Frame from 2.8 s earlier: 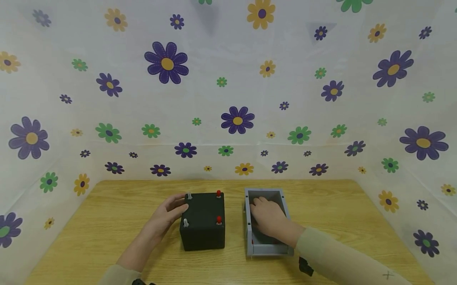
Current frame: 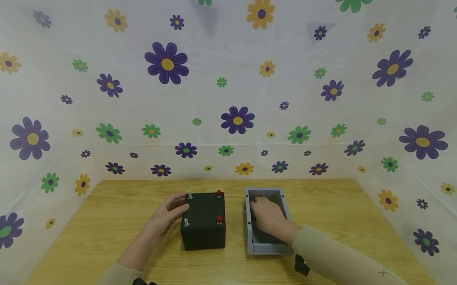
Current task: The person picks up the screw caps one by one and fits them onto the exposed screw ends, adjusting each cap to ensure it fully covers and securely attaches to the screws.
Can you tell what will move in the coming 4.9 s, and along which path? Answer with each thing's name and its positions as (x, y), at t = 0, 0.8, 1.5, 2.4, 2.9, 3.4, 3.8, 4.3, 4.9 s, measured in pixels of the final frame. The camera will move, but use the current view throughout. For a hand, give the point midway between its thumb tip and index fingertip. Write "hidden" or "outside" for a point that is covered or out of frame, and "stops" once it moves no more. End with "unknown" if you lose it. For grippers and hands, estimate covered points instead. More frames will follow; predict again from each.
small red screw cap: hidden hidden hidden hidden hidden (252, 213) (248, 213) (242, 213) (235, 214)
right hand: (245, 209) (247, 210) (248, 212) (250, 211) (250, 208) (245, 207) (241, 207) (237, 206) (230, 206)

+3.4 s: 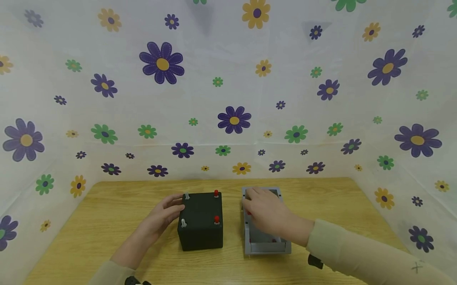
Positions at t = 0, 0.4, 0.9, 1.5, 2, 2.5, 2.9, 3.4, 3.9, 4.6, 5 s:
small red screw cap: (249, 213) (245, 212) (239, 213) (232, 214) (226, 215) (217, 216) (212, 217) (207, 216) (201, 218) (193, 214) (188, 215)
right hand: (242, 207) (238, 207) (234, 206) (227, 206) (221, 208) (212, 209) (208, 210) (202, 210) (197, 213) (189, 210) (184, 212)

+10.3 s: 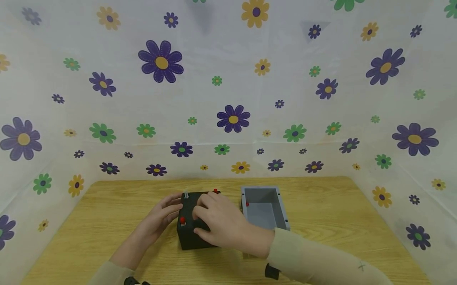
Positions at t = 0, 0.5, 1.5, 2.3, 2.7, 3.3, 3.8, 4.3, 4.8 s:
right hand: (190, 221) (194, 221) (205, 223) (217, 223) (220, 222) (228, 221) (236, 218) (240, 218) (243, 219)

